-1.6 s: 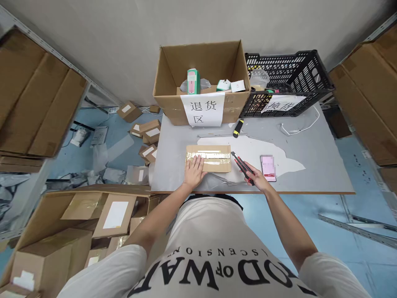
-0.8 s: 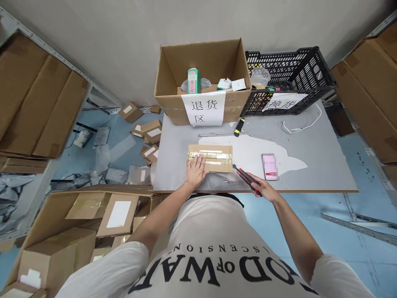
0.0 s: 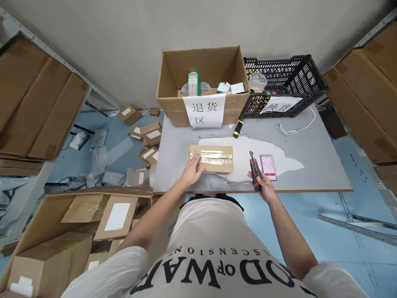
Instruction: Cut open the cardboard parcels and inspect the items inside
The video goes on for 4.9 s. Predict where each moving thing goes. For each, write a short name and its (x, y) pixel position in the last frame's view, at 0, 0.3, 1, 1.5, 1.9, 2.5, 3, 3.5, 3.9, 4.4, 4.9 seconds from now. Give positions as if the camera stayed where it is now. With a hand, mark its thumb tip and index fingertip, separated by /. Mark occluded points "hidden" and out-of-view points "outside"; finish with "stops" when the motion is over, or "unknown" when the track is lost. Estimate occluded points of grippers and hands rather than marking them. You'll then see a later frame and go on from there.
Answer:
red and black utility knife: (255, 171) (244, 156) (238, 155) (224, 134) (217, 134) (234, 153) (224, 149) (204, 138) (204, 140) (231, 136) (240, 167)
left hand: (203, 166)/(199, 153) (176, 144)/(187, 149) (177, 150)/(194, 153) (178, 175)/(196, 171) (179, 175)/(197, 175) (183, 150)/(195, 154) (186, 156)/(201, 157) (195, 172)/(206, 166) (197, 173)/(207, 169) (190, 173)/(191, 172) (195, 175)/(189, 144)
right hand: (257, 177)/(255, 168) (245, 159)/(242, 156) (240, 156)/(235, 155) (226, 134)/(223, 135) (218, 132)/(215, 134) (235, 153)/(233, 151) (225, 150)/(225, 150) (205, 136)/(202, 137) (205, 139)/(201, 139) (233, 137)/(231, 136) (243, 168)/(240, 163)

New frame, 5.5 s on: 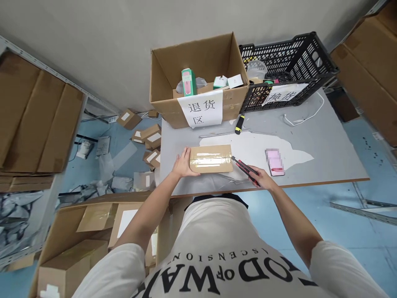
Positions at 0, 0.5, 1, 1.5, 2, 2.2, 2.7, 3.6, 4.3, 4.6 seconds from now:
red and black utility knife: (246, 171) (250, 181) (258, 163) (245, 160) (241, 160) (239, 162) (231, 168) stops
left hand: (200, 175)/(191, 148) (200, 175)/(191, 148) (199, 175)/(190, 148) (207, 183)/(203, 166) (208, 184)/(203, 166) (207, 184)/(203, 166) (207, 185)/(203, 166) (192, 181)/(189, 155) (190, 176)/(191, 153) (190, 174)/(192, 152)
right hand: (249, 172)/(244, 165) (254, 184)/(249, 178) (261, 170)/(261, 161) (246, 169)/(248, 161) (244, 160)/(250, 149) (221, 154)/(222, 138) (209, 159)/(206, 149) (222, 146)/(218, 135) (222, 172)/(223, 168) (228, 180)/(220, 174)

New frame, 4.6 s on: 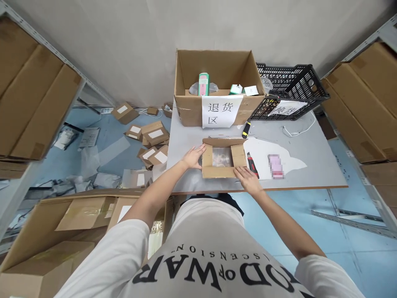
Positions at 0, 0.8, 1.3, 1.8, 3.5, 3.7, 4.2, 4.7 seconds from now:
left hand: (203, 169)/(207, 148) (219, 166)/(219, 165) (220, 165)/(223, 162) (221, 163)/(207, 150) (216, 175)/(201, 151) stops
right hand: (241, 177)/(233, 171) (232, 164)/(229, 161) (227, 158)/(226, 158) (237, 165)/(238, 149) unknown

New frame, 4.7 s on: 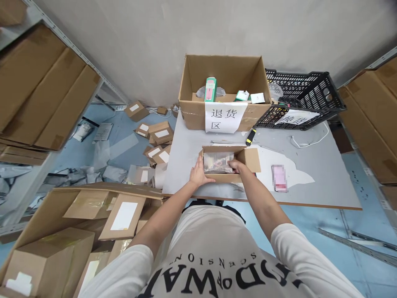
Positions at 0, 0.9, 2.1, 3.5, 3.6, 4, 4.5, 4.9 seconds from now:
small taped cardboard parcel: (224, 165) (227, 166) (246, 168) stops
black book with colorful 365 cover: (219, 162) hidden (232, 158) (227, 171) (226, 172) (227, 174) (224, 173) (229, 177)
translucent white wrapping sheet: (219, 161) hidden (236, 160) (229, 172) (229, 172) (224, 177) (217, 170) (216, 177)
left hand: (215, 182)/(200, 155) (214, 181)/(200, 156) (224, 161)/(221, 157) (208, 164)/(215, 165) (204, 163)/(212, 165) (204, 163)/(208, 167) (196, 162)/(202, 166) (198, 163)/(203, 170)

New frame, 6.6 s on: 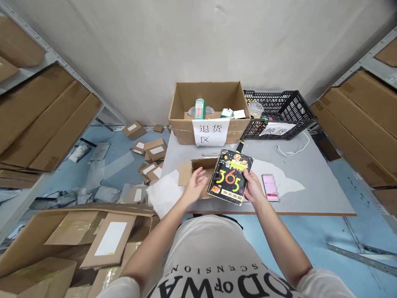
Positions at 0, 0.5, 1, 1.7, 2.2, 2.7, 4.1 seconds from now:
black book with colorful 365 cover: (231, 176) (230, 180) (225, 175) (222, 178) (223, 174) (216, 169) (242, 147)
left hand: (203, 178)/(201, 171) (215, 184)/(218, 183) (217, 179)/(223, 183) (209, 181)/(210, 175) (208, 176)/(209, 170) (219, 187)/(218, 169) (208, 171)/(209, 165)
right hand: (245, 170)/(240, 169) (247, 171)/(231, 171) (235, 173)/(230, 170) (238, 181)/(233, 172) (234, 185)/(233, 172) (217, 190)/(218, 170) (253, 161)/(251, 154)

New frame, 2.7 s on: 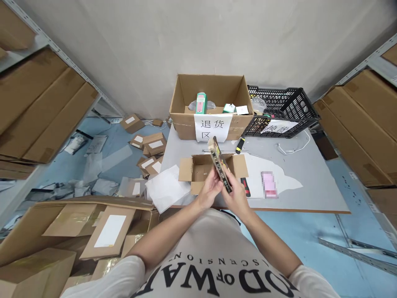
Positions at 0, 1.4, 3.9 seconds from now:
small taped cardboard parcel: (212, 173) (212, 173) (155, 152)
black book with colorful 365 cover: (220, 166) (246, 144) hidden
left hand: (223, 183)/(221, 165) (211, 167)/(212, 161) (134, 161)/(141, 160)
right hand: (220, 186)/(222, 167) (256, 158)/(254, 151) (172, 169)/(172, 160)

